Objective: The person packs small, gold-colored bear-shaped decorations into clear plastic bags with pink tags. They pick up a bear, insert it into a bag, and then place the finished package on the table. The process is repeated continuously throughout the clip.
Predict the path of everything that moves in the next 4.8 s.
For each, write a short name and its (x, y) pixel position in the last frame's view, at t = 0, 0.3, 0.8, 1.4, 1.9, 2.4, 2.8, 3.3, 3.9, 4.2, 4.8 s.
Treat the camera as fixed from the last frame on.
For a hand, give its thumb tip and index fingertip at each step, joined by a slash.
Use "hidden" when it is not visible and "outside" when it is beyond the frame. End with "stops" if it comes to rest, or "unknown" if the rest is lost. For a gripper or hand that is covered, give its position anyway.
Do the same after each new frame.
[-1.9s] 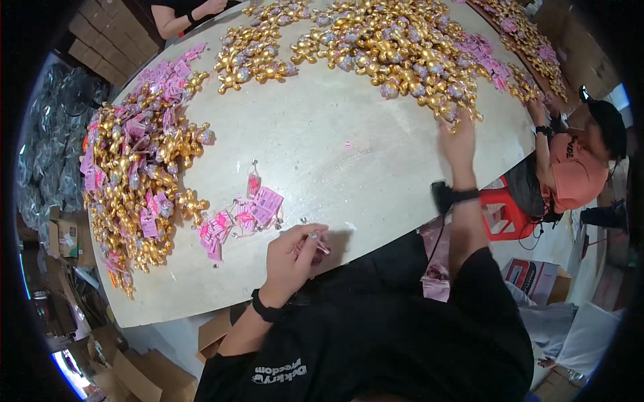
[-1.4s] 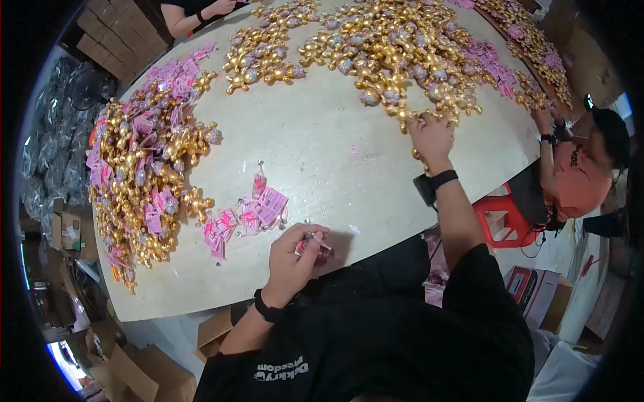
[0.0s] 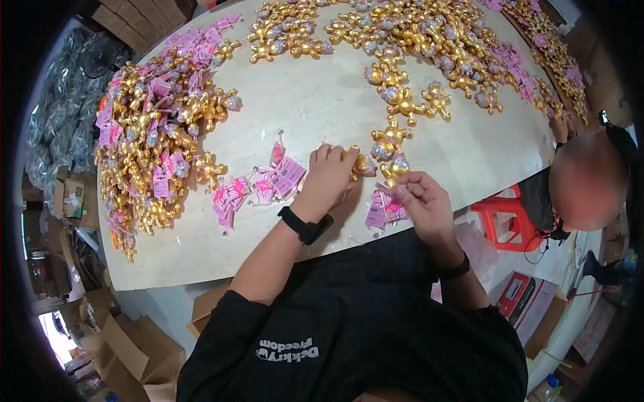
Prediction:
bunch of pink tags: (385, 208) (402, 207) (390, 224) (373, 231) (368, 239) (367, 246) (370, 249) (374, 253) (377, 231) (376, 233) (373, 240)
gold bear decoration: (358, 166) (357, 180) (338, 213) (335, 225) (335, 233) (339, 254) (346, 266) (347, 248) (353, 220) (352, 222) (353, 226)
left hand: (352, 182)/(356, 152) (349, 194)/(337, 156) (334, 233)/(335, 194) (328, 245)/(334, 205) (327, 252)/(326, 213) (334, 272)/(341, 235) (334, 282)/(347, 248) (338, 265)/(346, 227) (339, 244)/(346, 195) (340, 245)/(348, 198) (340, 248)/(351, 202)
right hand: (402, 189)/(395, 181) (436, 170)/(422, 158) (388, 195)/(378, 194) (366, 199)/(365, 198) (362, 220)/(358, 214) (367, 244)/(361, 238) (368, 262)/(372, 260) (369, 231)/(375, 242) (373, 189)/(382, 216) (374, 191)/(380, 219) (374, 194)/(379, 221)

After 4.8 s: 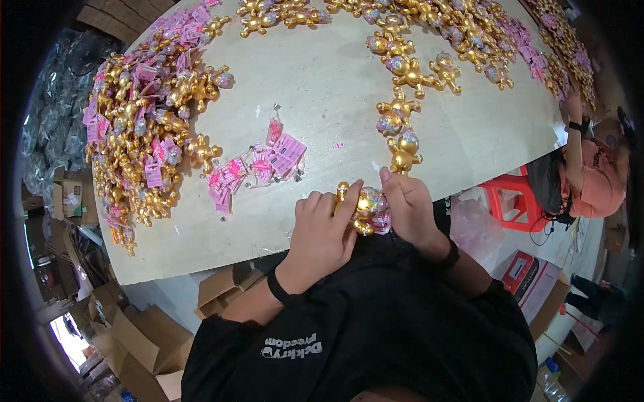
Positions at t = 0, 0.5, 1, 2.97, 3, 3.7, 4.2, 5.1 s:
gold bear decoration: (360, 207) (358, 202) (360, 203) (362, 207) (362, 207) (364, 210) (360, 204) (342, 195)
left hand: (347, 230)/(358, 182) (344, 227)/(351, 175) (346, 228)/(353, 175) (350, 228)/(362, 182) (350, 228)/(363, 183) (352, 231)/(368, 185) (345, 226)/(357, 179) (349, 211)/(338, 168)
right hand: (383, 172)/(388, 201) (387, 164)/(385, 193) (384, 168)/(383, 194) (391, 185)/(391, 202) (394, 183)/(391, 203) (399, 179)/(395, 203) (389, 172)/(387, 192) (378, 200)/(381, 174)

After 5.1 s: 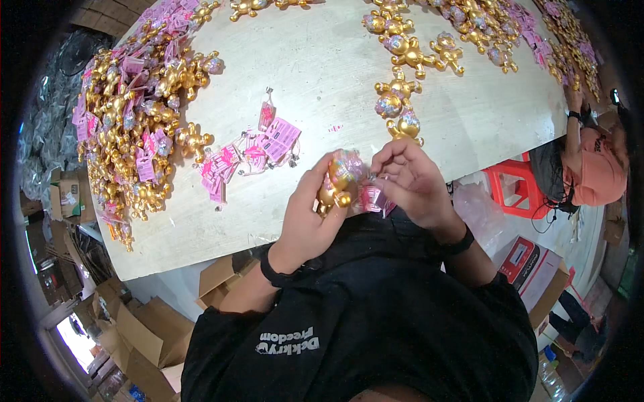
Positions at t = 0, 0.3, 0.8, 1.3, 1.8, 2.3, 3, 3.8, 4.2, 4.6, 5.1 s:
bunch of pink tags: (376, 198) (379, 190) (369, 200) (392, 192) (394, 191) (395, 193) hidden hidden hidden hidden hidden
gold bear decoration: (339, 181) (341, 166) (339, 171) (361, 178) (367, 183) (366, 184) (365, 186) (358, 192) (350, 191) (359, 179) (349, 185)
left hand: (346, 197)/(334, 152) (357, 186)/(347, 153) (350, 190)/(333, 145) (348, 201)/(355, 149) (346, 205)/(364, 155) (352, 208)/(365, 155) (353, 206)/(367, 156) (346, 211)/(358, 167) (341, 208)/(349, 167) (349, 200)/(350, 150) (350, 204)/(361, 197)
right hand: (377, 185)/(381, 158) (368, 191)/(364, 171) (362, 186)/(356, 192) (406, 139)/(397, 167) (396, 146)/(395, 170) (395, 153)/(399, 174) (362, 186)/(395, 173) (362, 181)/(384, 176) (354, 176)/(372, 173) (357, 184)/(379, 158) (356, 191)/(377, 164)

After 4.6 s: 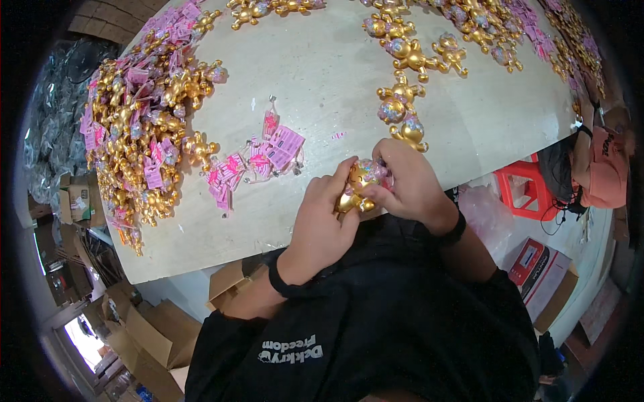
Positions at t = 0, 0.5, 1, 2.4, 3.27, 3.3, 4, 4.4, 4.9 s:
bunch of pink tags: hidden hidden (384, 174) (373, 169) (374, 188) (374, 188) (383, 186) (386, 215) (380, 207)
gold bear decoration: (360, 187) (351, 193) (325, 161) (361, 211) (353, 214) (354, 214) (356, 206) (359, 217) (362, 227)
left hand: (351, 208)/(351, 158) (352, 212)/(363, 205) (334, 183)/(334, 157) (362, 183)/(354, 149) (358, 184)/(362, 168) (360, 183)/(363, 167) (363, 187)/(361, 155) (390, 184)/(380, 163) (369, 183)/(369, 168)
right hand: (359, 192)/(380, 166) (358, 199)/(379, 171) (367, 191)/(372, 158) (366, 186)/(363, 160) (367, 202)/(366, 154) (365, 202)/(367, 153) (393, 179)/(383, 155) (390, 165)/(385, 149) (388, 199)/(386, 167)

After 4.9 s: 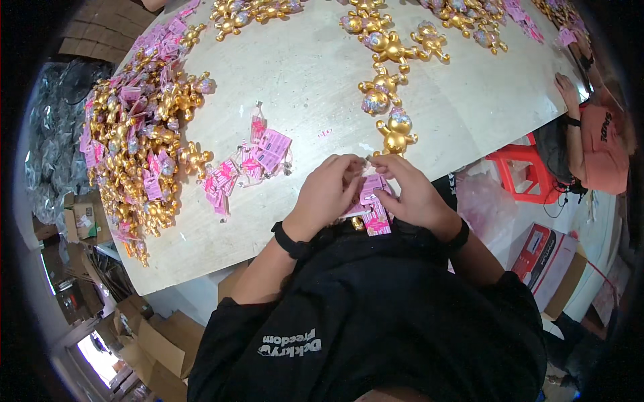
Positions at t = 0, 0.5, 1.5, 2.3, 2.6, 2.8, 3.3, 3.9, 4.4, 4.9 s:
bunch of pink tags: (372, 201) (368, 202) (413, 181) (359, 181) (351, 163) (323, 189) (342, 184) (359, 187) (365, 193) hidden
gold bear decoration: (355, 222) (348, 221) (360, 213) (342, 213) (341, 205) (336, 215) (337, 206) (346, 206) hidden hidden
gold bear decoration: (396, 133) (396, 133) (401, 132) (319, 168) (225, 142) (232, 135) (250, 139) (319, 168) (335, 189) (343, 190)
left hand: (359, 178)/(358, 163) (357, 170)/(353, 161) (409, 145)/(387, 129) (326, 172)/(321, 142) (223, 145)/(217, 114) (212, 138)/(219, 113) (266, 134)/(246, 117) (342, 190)/(323, 130) (355, 214)/(335, 162) (347, 212)/(342, 171)
right hand: (379, 192)/(374, 161) (378, 187)/(376, 159) (423, 129)/(422, 157) (351, 139)/(356, 164) (359, 125)/(363, 156) (367, 125)/(368, 172) (377, 114)/(369, 161) (339, 136)/(345, 164) (337, 150)/(343, 172) (344, 148)/(360, 178)

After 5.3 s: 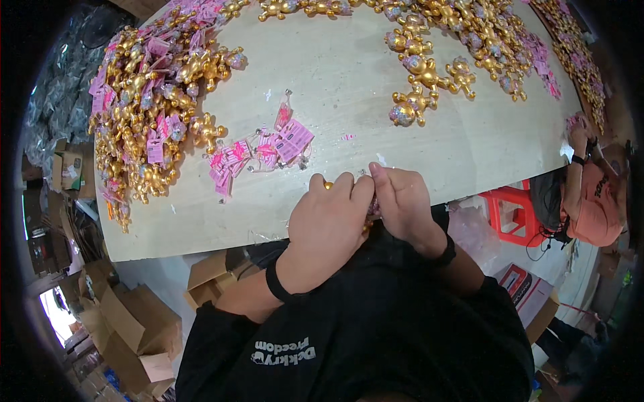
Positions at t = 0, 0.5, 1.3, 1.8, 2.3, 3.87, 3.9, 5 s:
bunch of pink tags: hidden hidden (401, 202) (393, 212) (391, 221) hidden hidden (398, 196)
gold bear decoration: (362, 208) (370, 210) (370, 208) (369, 208) (373, 211) (369, 212) (369, 212) (370, 185)
left hand: (358, 220)/(364, 187) (375, 227)/(371, 188) (381, 231)/(374, 157) (369, 225)/(371, 185) (375, 227)/(372, 187) (371, 231)/(367, 197) (372, 231)/(368, 197) (385, 204)/(387, 142)
right hand: (372, 167)/(375, 189) (374, 169)/(382, 191) (386, 197)/(399, 197) (388, 195)/(390, 198) (392, 184)/(392, 206) (365, 207)/(380, 199) (365, 206)/(380, 199) (380, 202)/(382, 178)

